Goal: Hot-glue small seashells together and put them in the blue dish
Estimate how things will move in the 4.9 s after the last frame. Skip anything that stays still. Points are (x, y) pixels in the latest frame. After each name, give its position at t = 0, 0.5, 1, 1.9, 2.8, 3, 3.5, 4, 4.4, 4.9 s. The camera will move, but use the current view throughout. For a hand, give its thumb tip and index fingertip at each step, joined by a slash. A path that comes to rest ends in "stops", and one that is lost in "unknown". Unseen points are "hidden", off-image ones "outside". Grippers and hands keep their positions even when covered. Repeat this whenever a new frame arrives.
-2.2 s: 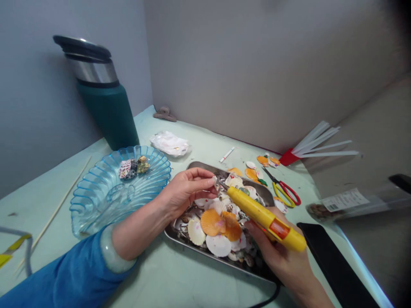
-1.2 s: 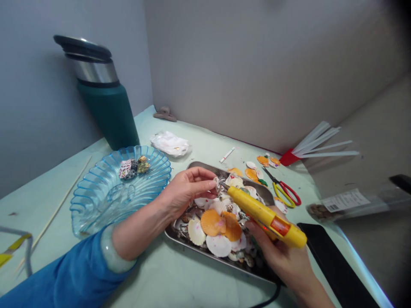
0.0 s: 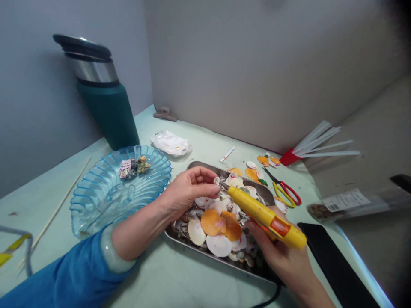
left hand: (222, 189)/(216, 179) (222, 190)/(217, 180) (222, 189)/(217, 179) (222, 190)/(216, 179) (221, 183)/(217, 179) stops

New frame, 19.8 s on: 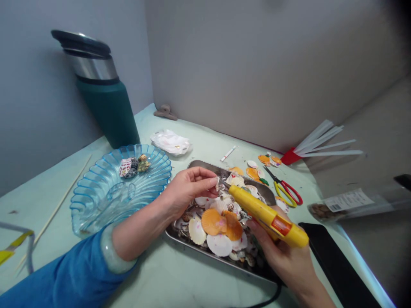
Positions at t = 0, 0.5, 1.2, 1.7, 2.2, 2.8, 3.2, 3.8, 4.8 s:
yellow hot glue gun: (268, 216) (271, 213) (273, 212) (272, 208) (271, 205) stops
right hand: (251, 222)/(252, 226) (251, 221)/(250, 221) (251, 220)/(249, 214) (254, 220)/(257, 228) (258, 216)/(257, 229) (257, 215)/(259, 233) stops

